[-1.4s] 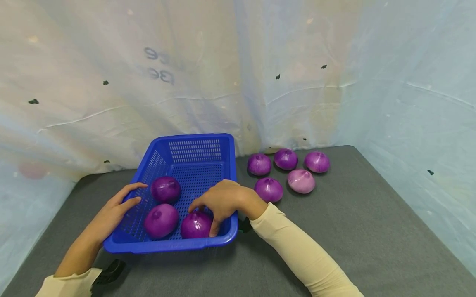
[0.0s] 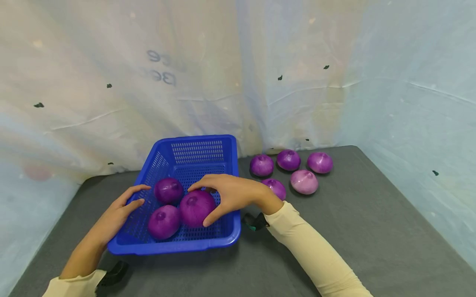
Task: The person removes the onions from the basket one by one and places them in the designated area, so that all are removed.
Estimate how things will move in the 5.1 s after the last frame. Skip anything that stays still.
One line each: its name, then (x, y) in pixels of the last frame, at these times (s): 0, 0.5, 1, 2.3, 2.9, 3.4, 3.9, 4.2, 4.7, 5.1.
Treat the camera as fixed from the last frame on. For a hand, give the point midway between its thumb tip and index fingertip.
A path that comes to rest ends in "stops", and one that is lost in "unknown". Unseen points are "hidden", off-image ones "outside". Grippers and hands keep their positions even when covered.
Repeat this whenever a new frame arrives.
purple onion: (198, 209) (213, 197) (235, 190) (275, 174) (282, 171) (290, 168) (307, 165) (319, 165) (326, 168) (328, 171)
right hand: (192, 210) (209, 197) (231, 190) (273, 173) (277, 171) (287, 167) (305, 164) (316, 163) (323, 167) (326, 170)

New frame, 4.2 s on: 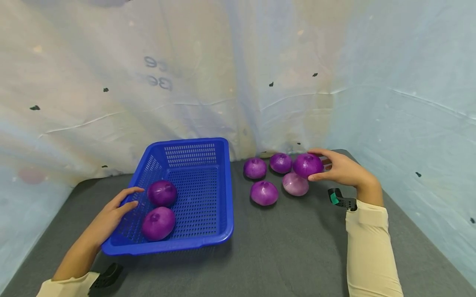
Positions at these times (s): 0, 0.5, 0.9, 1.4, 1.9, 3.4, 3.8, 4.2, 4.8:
purple onion: (308, 166) (316, 170) (317, 172) (319, 178) stops
right hand: (305, 165) (313, 169) (316, 172) (316, 177) (316, 178) (240, 182) (208, 202) (174, 227) (162, 225)

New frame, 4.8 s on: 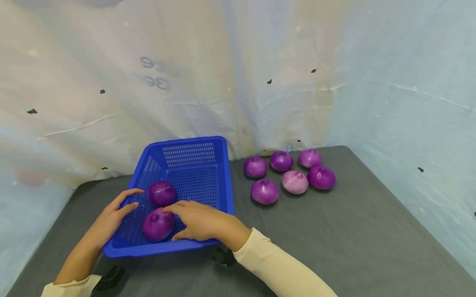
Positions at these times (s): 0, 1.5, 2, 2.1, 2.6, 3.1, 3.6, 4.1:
bright purple onion: (158, 225) (164, 230) (175, 229) (179, 228) (180, 227) (174, 214) (171, 209) (180, 202)
right hand: (162, 227) (169, 225) (173, 226) (176, 226) (179, 225) (173, 213) (170, 207) (179, 202)

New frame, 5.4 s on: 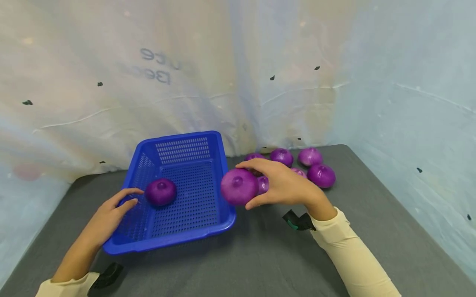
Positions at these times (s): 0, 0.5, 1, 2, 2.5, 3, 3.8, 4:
bright purple onion: (239, 186) (274, 174) (315, 164) (330, 195) (335, 200) (338, 200) (339, 204) (339, 204)
right hand: (238, 188) (275, 176) (314, 166) (329, 195) (335, 200) (338, 198) (277, 182) (212, 187)

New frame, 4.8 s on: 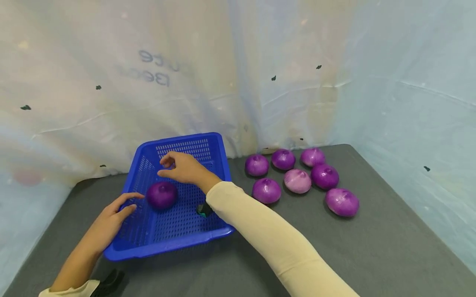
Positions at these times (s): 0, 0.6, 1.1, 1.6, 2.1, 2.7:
dark purple onion: (162, 196) (161, 196) (160, 201) (159, 202) (159, 193) (153, 170)

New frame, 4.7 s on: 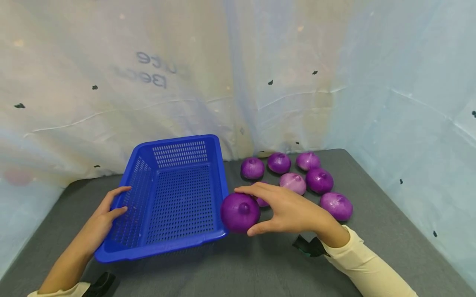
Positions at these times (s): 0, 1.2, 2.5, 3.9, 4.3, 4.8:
dark purple onion: (240, 212) (273, 196) (274, 198) (290, 201) (293, 203) (295, 206)
right hand: (238, 213) (271, 198) (273, 198) (289, 202) (290, 203) (293, 206)

